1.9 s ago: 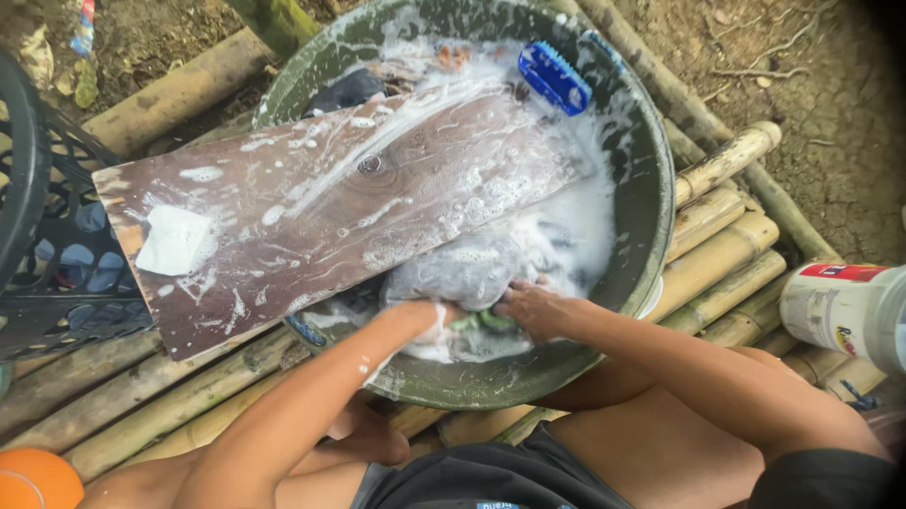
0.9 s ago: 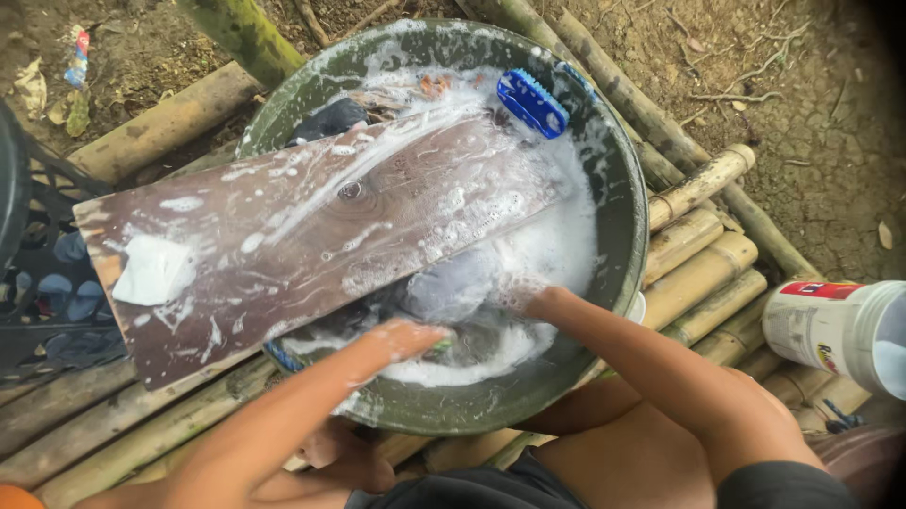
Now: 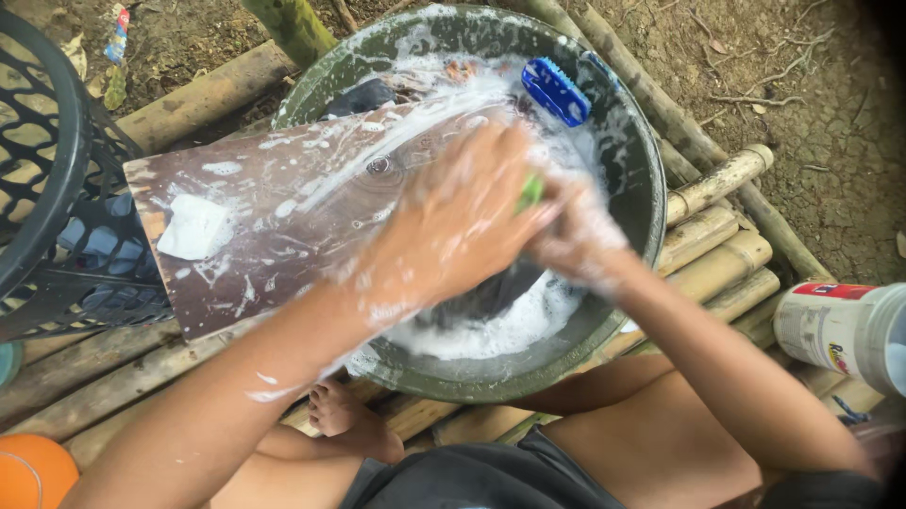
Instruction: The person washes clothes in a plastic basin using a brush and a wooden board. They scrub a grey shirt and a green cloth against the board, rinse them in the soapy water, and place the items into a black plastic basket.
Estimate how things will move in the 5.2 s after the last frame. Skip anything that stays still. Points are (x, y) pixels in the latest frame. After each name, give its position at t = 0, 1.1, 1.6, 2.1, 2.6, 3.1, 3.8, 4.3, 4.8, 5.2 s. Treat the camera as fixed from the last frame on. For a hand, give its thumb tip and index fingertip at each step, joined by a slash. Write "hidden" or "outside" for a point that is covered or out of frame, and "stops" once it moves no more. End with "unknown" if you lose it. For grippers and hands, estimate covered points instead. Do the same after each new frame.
grey and green shirt: (507, 254) (481, 296) (610, 143) (567, 162) (457, 176) (478, 211) (444, 208) (421, 292) (364, 209) outside
left hand: (539, 221)/(516, 181) (477, 338)/(459, 244) (467, 217)/(458, 186) (569, 180)/(573, 73) (365, 172)/(418, 151) (480, 194)/(472, 162) (406, 151)/(439, 159) (488, 257)/(485, 250) (333, 178)/(340, 163) outside
right hand: (536, 172)/(514, 169) (467, 278)/(472, 274) (751, 82)/(814, 36) (482, 216)/(508, 172) (541, 151)/(509, 130) (540, 172)/(488, 156) (430, 224)/(453, 202) (414, 331)/(412, 325) (373, 244)/(376, 205) outside

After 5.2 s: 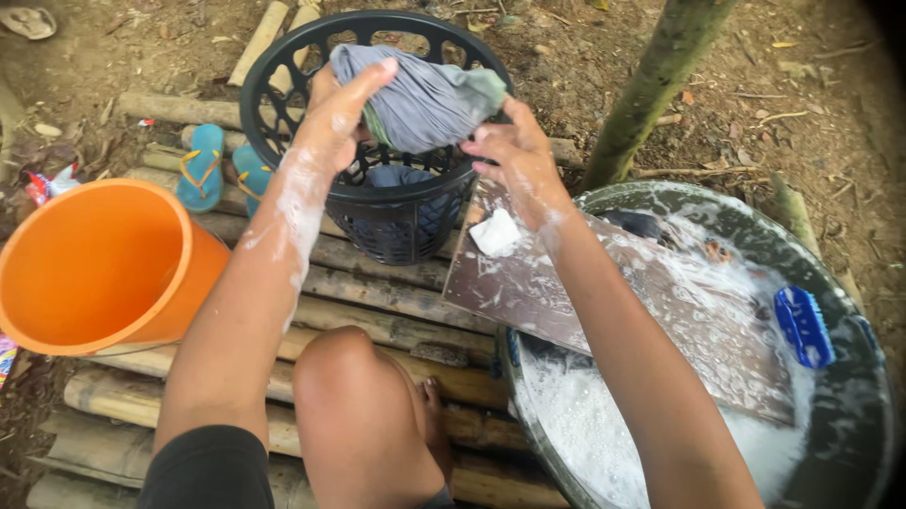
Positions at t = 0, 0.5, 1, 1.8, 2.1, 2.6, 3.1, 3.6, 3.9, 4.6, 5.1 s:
grey and green shirt: (418, 102) (396, 179) (396, 179) (396, 179) (396, 179) hidden hidden hidden hidden hidden hidden
black garment: hidden hidden (581, 357) (581, 357) (581, 357) (552, 346) (628, 403) (800, 473) outside (683, 434) (717, 461)
brown wooden board: (616, 300) (616, 300) (614, 292) (612, 293) (650, 272) (649, 266) (614, 267) stops
white soap bar: (495, 233) (495, 233) (484, 238) (626, 291) (657, 415) (581, 336) (715, 458) outside outside (669, 474) (650, 412)
left hand: (389, 75)/(376, 62) (502, 258)/(502, 254) (551, 381)/(537, 348) (557, 316)/(560, 321) (614, 268)/(619, 275) (599, 256)/(600, 263) (552, 311)/(548, 307) (641, 403)/(645, 389) (894, 458)/outside (566, 464)/(628, 450) (543, 417)/(561, 401)
right hand: (481, 139)/(496, 103) (558, 360)/(552, 357) (505, 261)/(476, 215) (595, 291)/(599, 268) (627, 415)/(619, 391) (561, 345)/(577, 318) (659, 447)/(668, 421) (863, 507)/outside outside (650, 489)/(639, 433) (639, 485)/(633, 456)

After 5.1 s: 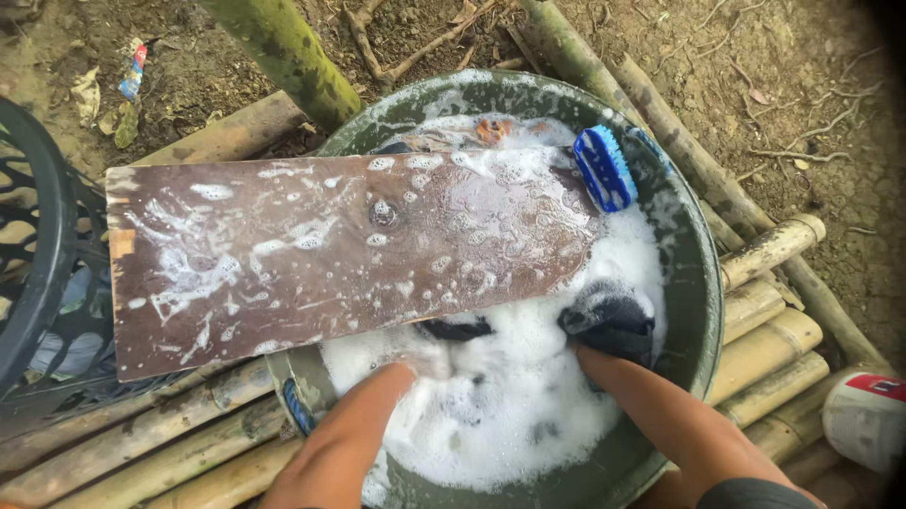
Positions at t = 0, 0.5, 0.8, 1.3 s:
black garment: (587, 322) (513, 345) (526, 358) (510, 353)
white soap bar: (472, 369) (403, 331) (241, 272) (240, 284)
left hand: (441, 380)/(451, 351) (467, 363)/(460, 362) (463, 366)/(462, 356) (498, 283)/(511, 294)
right hand: (547, 379)/(533, 355) (392, 347)/(388, 285) (255, 272)/(275, 225) (512, 365)/(535, 300)

